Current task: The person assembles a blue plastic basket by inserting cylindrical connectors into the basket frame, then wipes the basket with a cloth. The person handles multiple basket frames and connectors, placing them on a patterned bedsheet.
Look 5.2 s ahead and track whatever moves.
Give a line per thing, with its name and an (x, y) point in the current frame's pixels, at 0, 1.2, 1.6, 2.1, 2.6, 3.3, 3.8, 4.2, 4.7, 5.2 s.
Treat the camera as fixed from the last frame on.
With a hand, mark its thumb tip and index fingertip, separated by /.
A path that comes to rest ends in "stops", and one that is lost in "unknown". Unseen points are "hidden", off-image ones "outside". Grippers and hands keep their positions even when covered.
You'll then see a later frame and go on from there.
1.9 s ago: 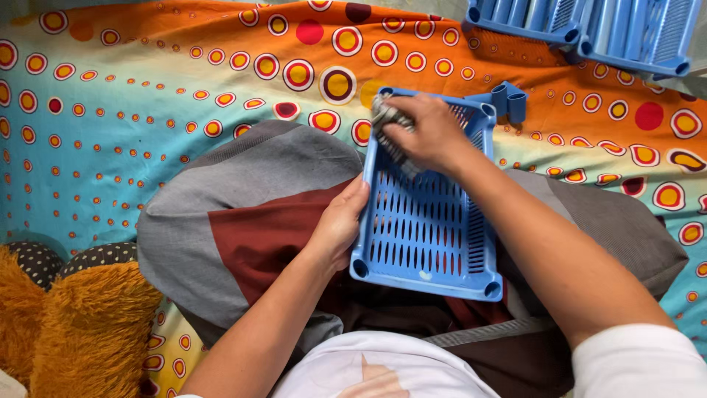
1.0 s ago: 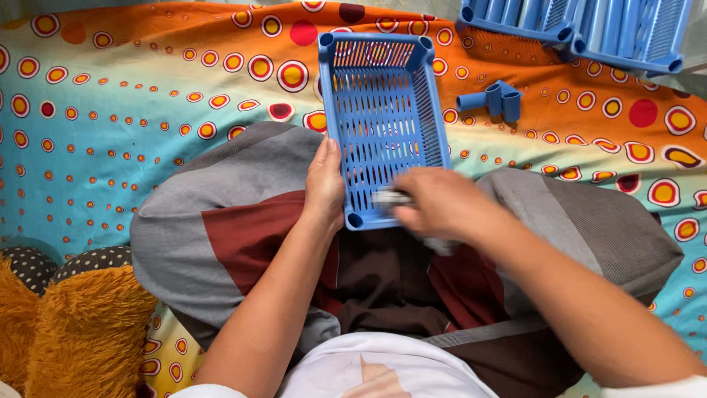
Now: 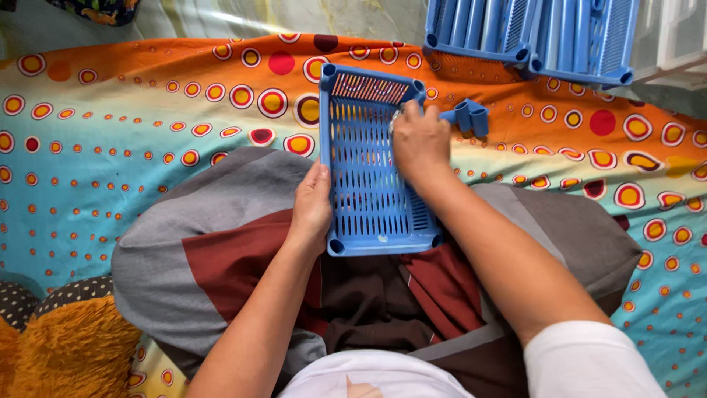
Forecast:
blue slotted plastic basket: (378, 164) (387, 169) (387, 164) (387, 163) (387, 164) (386, 166) (389, 166) (391, 165) (384, 153) (361, 136)
black-and-white checked cloth: (398, 124) (340, 78) (390, 71) (355, 100) (378, 116) (349, 123) (367, 158) (342, 171) (348, 159) (378, 246)
left hand: (323, 166)/(340, 154) (330, 168)/(346, 156) (329, 163)/(347, 155) (330, 163)/(347, 154) (331, 165)/(346, 154) (330, 165)/(347, 155) (331, 167)/(345, 153) (328, 168)/(344, 156) (326, 167)/(339, 152) (313, 157)/(318, 138)
right hand: (404, 134)/(404, 129) (351, 99)/(339, 78) (395, 99)/(397, 77) (367, 111)/(366, 108) (377, 122)/(378, 111) (357, 133)/(350, 119) (363, 146)/(360, 128) (345, 163)/(330, 145) (338, 144)/(341, 139) (348, 235)/(359, 222)

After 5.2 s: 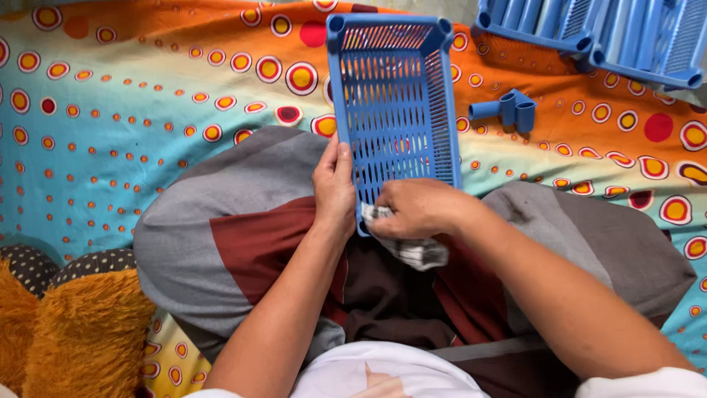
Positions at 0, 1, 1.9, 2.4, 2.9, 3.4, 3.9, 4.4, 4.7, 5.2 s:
blue slotted plastic basket: (394, 124) (395, 120) (361, 70) (371, 85) (376, 85) (376, 87) (382, 91) (380, 89) (382, 89) (374, 84)
black-and-white checked cloth: (404, 239) (399, 211) (392, 169) (408, 104) (422, 93) (424, 65) (351, 109) (334, 108) (392, 28) (418, 33)
left hand: (344, 142)/(348, 122) (343, 138)/(351, 123) (361, 145)/(350, 133) (334, 141)/(337, 129) (329, 141)/(338, 134) (337, 143)/(331, 139) (319, 152)/(340, 145) (320, 151)/(331, 139) (327, 149)/(343, 142) (319, 142)/(323, 127)
right hand: (376, 226)/(385, 212) (385, 213)/(384, 201) (386, 166)/(389, 147) (412, 129)/(414, 103) (425, 112)/(422, 96) (428, 86)/(429, 69) (369, 118)/(349, 95) (349, 127)/(333, 105) (398, 43)/(397, 28) (429, 50)/(431, 44)

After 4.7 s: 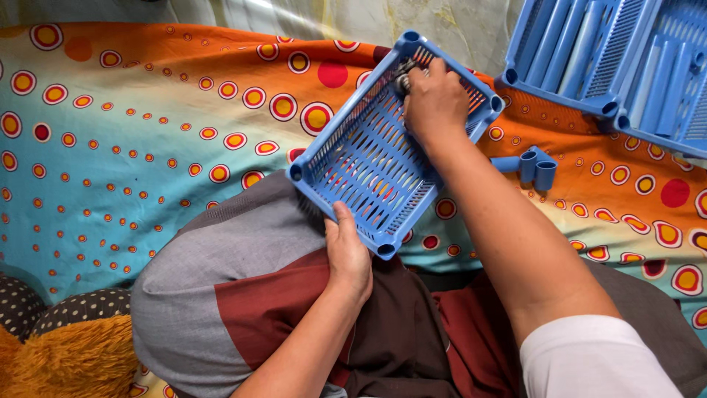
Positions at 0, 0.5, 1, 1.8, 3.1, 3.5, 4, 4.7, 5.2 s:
blue slotted plastic basket: (394, 145) (387, 141) (383, 131) (351, 112) (338, 124) (338, 124) (371, 141) (403, 154) (415, 178)
black-and-white checked cloth: (405, 81) (431, 88) (359, 213) (424, 201) (387, 200) (388, 206) (511, 200) (512, 187) (473, 204)
left hand: (335, 203)/(351, 191) (329, 198)/(332, 178) (324, 199)/(329, 179) (352, 209)/(323, 167) (352, 194)/(345, 186) (351, 193)/(340, 183) (365, 199)/(374, 191) (232, 179)/(254, 149) (294, 196)/(304, 169)
right hand: (411, 96)/(410, 81) (440, 105)/(443, 99) (374, 227)/(373, 215) (416, 180)/(422, 175) (409, 214)/(392, 204) (413, 224)/(393, 206) (492, 187)/(497, 166) (494, 196)/(513, 190) (458, 220)/(471, 188)

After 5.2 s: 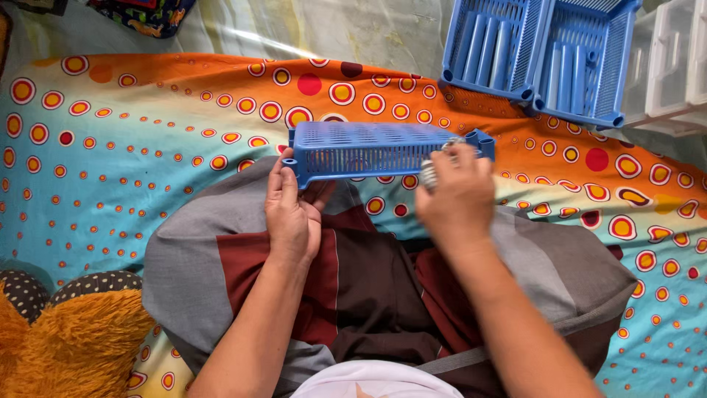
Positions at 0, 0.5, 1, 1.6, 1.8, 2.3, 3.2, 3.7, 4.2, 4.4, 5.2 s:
blue slotted plastic basket: (384, 151) (379, 153) (369, 158) (330, 144) (330, 132) (350, 130) (362, 130) (398, 101) (372, 124) (375, 137) (368, 137)
black-and-white checked cloth: (434, 168) (393, 172) (339, 189) (394, 217) (423, 214) (378, 215) (464, 184) (429, 195) (434, 183) (392, 171) (424, 147)
left hand: (284, 171)/(292, 151) (281, 172)/(290, 153) (269, 171)/(279, 157) (358, 180)/(362, 174) (344, 177)/(352, 167) (331, 175)/(344, 165) (315, 171)/(336, 163) (315, 172)/(342, 169) (329, 162)/(322, 155) (328, 163)/(325, 156) (328, 165)/(321, 161)
right hand: (425, 184)/(430, 153) (386, 189)/(385, 157) (346, 211)/(331, 182) (387, 213)/(394, 194) (415, 209)/(425, 192) (379, 226)/(376, 200) (477, 162)/(472, 151) (421, 164)/(426, 141) (418, 180)/(437, 166) (386, 189)/(394, 157) (426, 159)/(429, 136)

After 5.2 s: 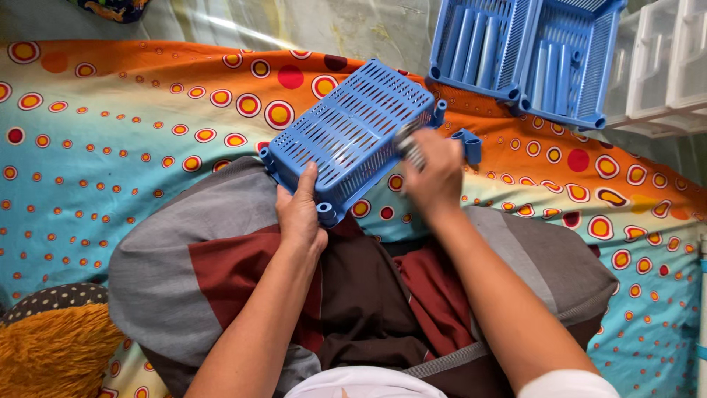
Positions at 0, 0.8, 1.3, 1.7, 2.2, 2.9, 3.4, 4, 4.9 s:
blue slotted plastic basket: (351, 137) (359, 137) (401, 150) (384, 135) (364, 140) (356, 136) (354, 136) (354, 132) (352, 125)
black-and-white checked cloth: (410, 148) (463, 141) (528, 198) (455, 219) (437, 208) (426, 175) (429, 177) (375, 207) (414, 192)
left hand: (310, 166)/(303, 161) (304, 164)/(303, 152) (282, 145)/(304, 145) (332, 187)/(342, 178) (358, 163)/(363, 158) (335, 152)/(337, 143) (336, 153)/(337, 143) (338, 151)/(337, 141) (337, 150)/(334, 138)
right hand: (412, 161)/(415, 137) (469, 130)/(481, 113) (532, 175)/(502, 170) (454, 199)/(451, 184) (433, 198)/(459, 176) (415, 197)/(428, 169) (420, 199)/(431, 166) (389, 222)/(384, 189) (406, 203)/(416, 171)

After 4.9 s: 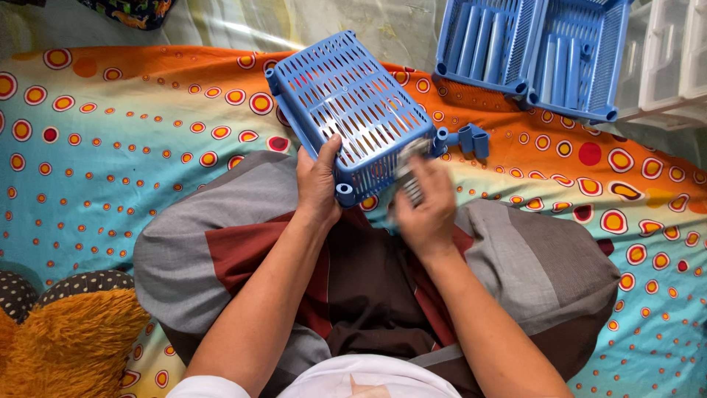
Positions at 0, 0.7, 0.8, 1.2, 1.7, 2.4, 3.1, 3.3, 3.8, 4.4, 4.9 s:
blue slotted plastic basket: (349, 113) (403, 129) (401, 127) (396, 92) (369, 110) (359, 128) (361, 131) (360, 130) (339, 126) (332, 120) (336, 92)
black-and-white checked cloth: (409, 177) (477, 211) (474, 209) (402, 192) (438, 166) (424, 136) (388, 162) (437, 134) (407, 116) (392, 111) (438, 149)
left hand: (335, 136)/(333, 126) (344, 142)/(352, 133) (321, 137)/(325, 131) (327, 159)/(339, 160) (309, 141)/(301, 126) (314, 145)/(292, 138) (315, 147)/(288, 144) (318, 147)/(290, 143) (293, 144)/(275, 131) (295, 138)/(283, 135) (343, 174)/(355, 171)
right hand: (401, 188)/(410, 156) (463, 162)/(446, 150) (462, 155)/(445, 142) (400, 147)/(401, 135) (429, 160)/(439, 142) (417, 142)/(420, 119) (397, 181)/(391, 158) (424, 134)/(431, 112) (395, 113)/(403, 95) (385, 122)/(388, 98) (444, 103)/(431, 110)

